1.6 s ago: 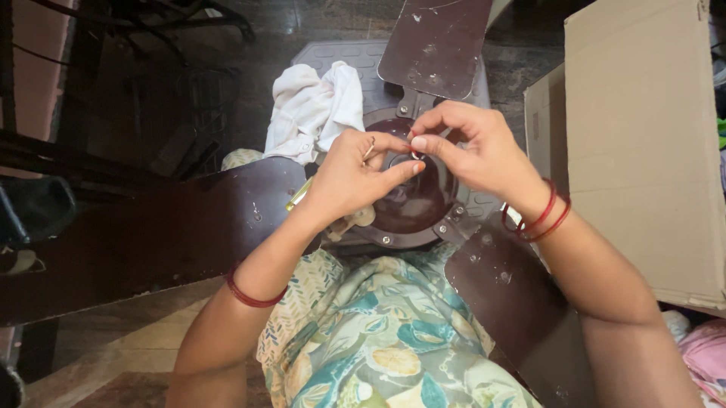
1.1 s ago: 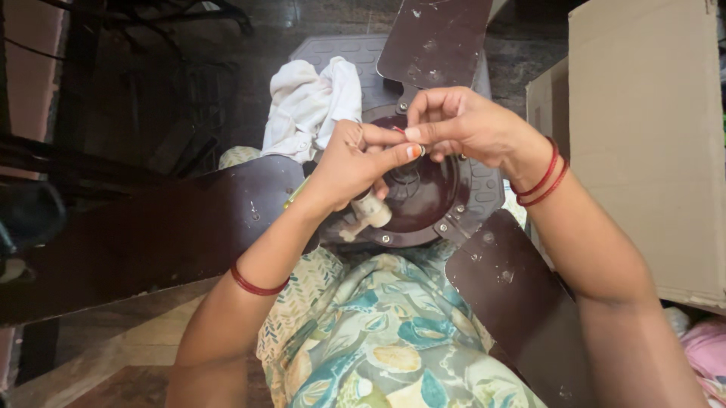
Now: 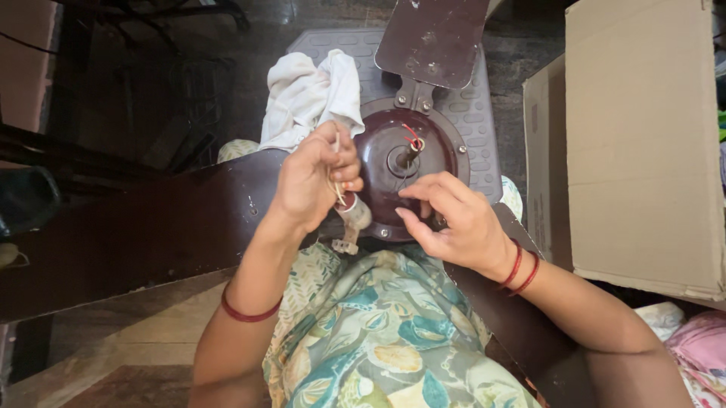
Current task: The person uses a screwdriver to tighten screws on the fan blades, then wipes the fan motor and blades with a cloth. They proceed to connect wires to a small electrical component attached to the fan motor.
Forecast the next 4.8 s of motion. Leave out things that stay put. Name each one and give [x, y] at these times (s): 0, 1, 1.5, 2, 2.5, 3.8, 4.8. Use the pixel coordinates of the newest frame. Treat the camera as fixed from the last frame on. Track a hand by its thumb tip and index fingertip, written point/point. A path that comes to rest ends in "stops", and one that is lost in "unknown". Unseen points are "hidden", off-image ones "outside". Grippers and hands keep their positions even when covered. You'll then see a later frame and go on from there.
white cylindrical capacitor with wires and bracket: [354, 212] [382, 237] [376, 237] [371, 238] [365, 239] [438, 249] [448, 149]
left hand: [337, 157]/[340, 146] [382, 200]/[392, 174] [398, 196]/[399, 168] [392, 188]/[394, 175] [382, 185]/[387, 177] [408, 226]/[411, 216] [408, 212]/[391, 193]
right hand: [402, 214]/[403, 195] [403, 194]/[401, 178] [415, 189]/[408, 180] [415, 193]/[411, 168] [430, 189]/[426, 169] [437, 267]/[431, 229] [446, 171]/[434, 146]

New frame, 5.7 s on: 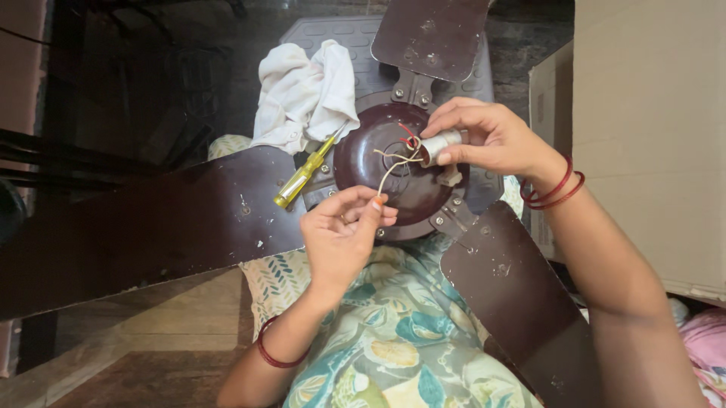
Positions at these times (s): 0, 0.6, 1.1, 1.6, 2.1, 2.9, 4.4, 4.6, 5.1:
white cylindrical capacitor with wires and bracket: [440, 147] [448, 149] [459, 151] [459, 164] [461, 170] [439, 155] [435, 148] [435, 151] [442, 153]
left hand: [377, 201]/[381, 194] [375, 202]/[379, 194] [383, 209]/[384, 198] [380, 217]/[380, 209] [369, 211]/[379, 198] [378, 225]/[375, 197] [377, 220]/[374, 210] stops
right hand: [444, 163]/[427, 138] [464, 169]/[443, 128] [464, 155]/[459, 150] [457, 172]/[463, 169] [465, 174]/[471, 178] [450, 166]/[445, 156] [407, 216]/[399, 207] [409, 222]/[402, 212] [430, 202]/[430, 193]

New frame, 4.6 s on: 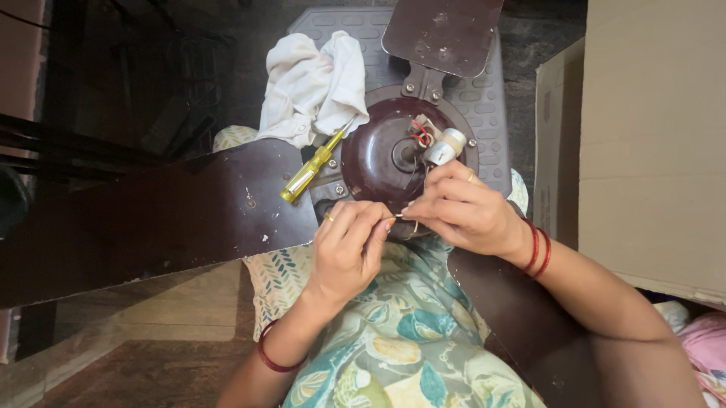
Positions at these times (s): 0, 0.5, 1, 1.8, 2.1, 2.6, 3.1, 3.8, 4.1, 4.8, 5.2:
white cylindrical capacitor with wires and bracket: [445, 147] [452, 150] [444, 152] [442, 150] [444, 145] [441, 149] [437, 149] [437, 145] [437, 143] [440, 142] [442, 132]
left hand: [388, 220]/[384, 212] [387, 217]/[383, 208] [382, 206]/[379, 199] [385, 208]/[378, 188] [405, 207]/[396, 172] [417, 207]/[411, 194] [411, 207]/[413, 195] [389, 193]/[386, 182] [394, 196]/[394, 184] [376, 191]/[381, 179] [384, 195]/[388, 184]
right hand: [416, 219]/[410, 209] [438, 199]/[439, 190] [440, 178]/[443, 160] [454, 183]/[433, 174] [442, 177]/[446, 165] [442, 181]/[432, 161] [454, 181]/[430, 172] [445, 184]/[427, 179] [443, 184]/[431, 176] [430, 189]/[419, 178] [420, 186]/[414, 177]

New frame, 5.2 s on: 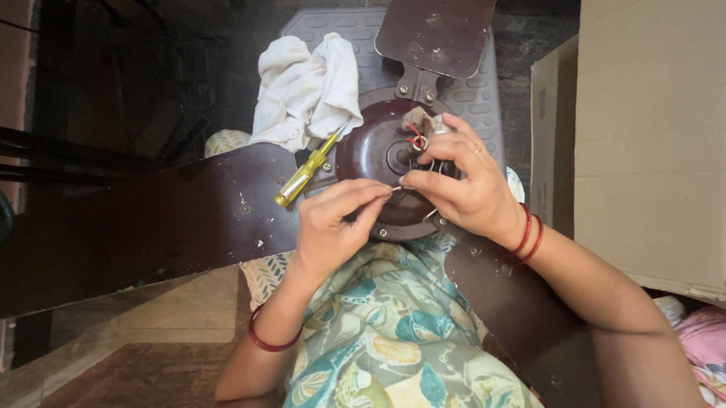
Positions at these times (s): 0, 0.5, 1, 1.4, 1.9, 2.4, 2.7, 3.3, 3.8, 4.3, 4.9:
left hand: [379, 196]/[384, 185] [388, 193]/[386, 176] [384, 189]/[387, 175] [388, 192]/[385, 178] [384, 190]/[383, 179] [370, 188]/[380, 177] [381, 180]/[389, 176] [379, 179]/[388, 176] [382, 189]/[386, 182] [366, 207]/[384, 182] [370, 197]/[390, 178]
right hand: [416, 187]/[409, 178] [405, 183]/[404, 174] [405, 185]/[401, 176] [404, 186]/[401, 176] stops

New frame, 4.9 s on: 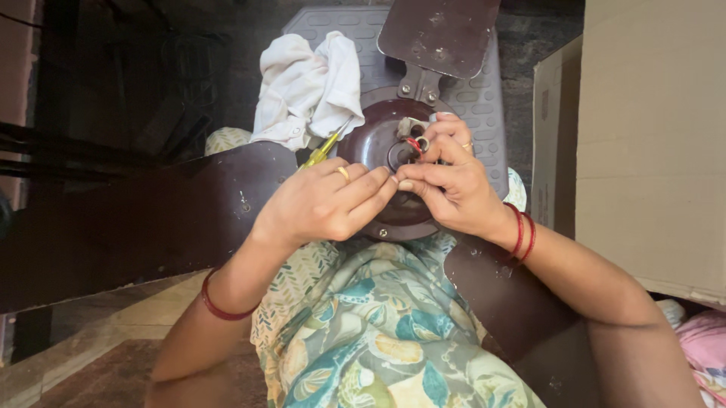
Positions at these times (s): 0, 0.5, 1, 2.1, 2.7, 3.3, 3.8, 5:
left hand: [370, 194]/[390, 176] [369, 194]/[391, 175] [373, 189]/[390, 174] [384, 190]/[385, 180] [385, 190]/[391, 189] [377, 193]/[378, 175] stops

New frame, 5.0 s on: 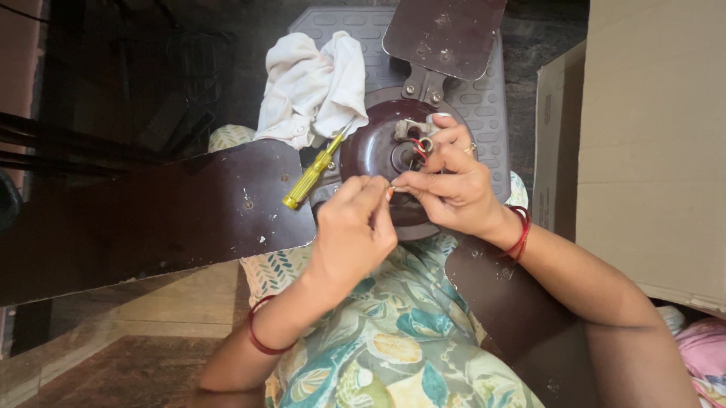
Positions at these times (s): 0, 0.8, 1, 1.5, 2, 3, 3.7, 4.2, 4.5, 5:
left hand: [384, 194]/[388, 181] [368, 203]/[387, 179] [371, 204]/[387, 179] [375, 195]/[384, 178] [384, 190]/[387, 182] [385, 196]/[384, 181] [386, 189]/[384, 181] [382, 190]/[390, 195] [385, 193]/[394, 197] [377, 197]/[387, 178]

